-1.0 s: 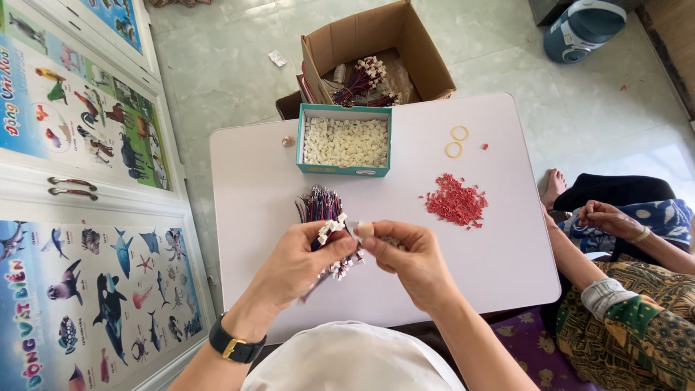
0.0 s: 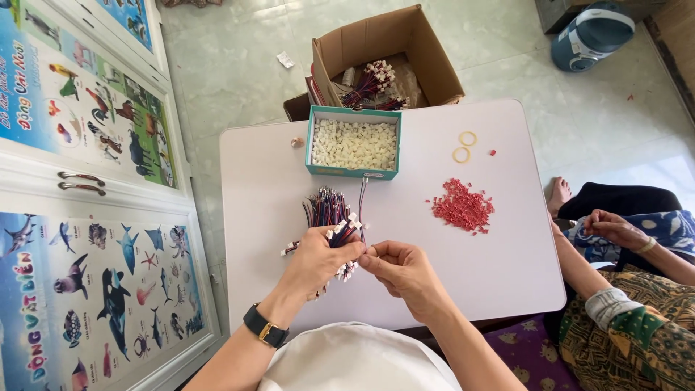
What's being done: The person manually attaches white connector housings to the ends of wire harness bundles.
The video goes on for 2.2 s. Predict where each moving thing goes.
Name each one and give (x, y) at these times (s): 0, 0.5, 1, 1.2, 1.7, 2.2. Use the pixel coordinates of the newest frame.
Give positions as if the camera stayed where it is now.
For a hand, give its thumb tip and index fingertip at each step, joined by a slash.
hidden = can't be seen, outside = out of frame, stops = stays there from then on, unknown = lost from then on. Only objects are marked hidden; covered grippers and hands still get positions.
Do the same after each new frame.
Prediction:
bundle of wires with white connectors: (341, 235) (327, 215) (336, 228) (336, 229) (338, 235) (343, 235)
single red and blue wire harness: (362, 217) (345, 262) (350, 263) (360, 253) (361, 257) (364, 259)
handful of white connector housings: hidden hidden hidden hidden (394, 252) (385, 241)
left hand: (362, 246)/(358, 251) (345, 222)/(350, 224) (363, 236)/(364, 244) (360, 235)/(361, 245) (357, 246)/(355, 256) (361, 248)/(359, 261)
right hand: (364, 257)/(365, 261) (359, 279)/(354, 281) (385, 230)/(373, 230) (380, 232)/(370, 233) (395, 230)/(380, 228) (392, 235)/(373, 228)

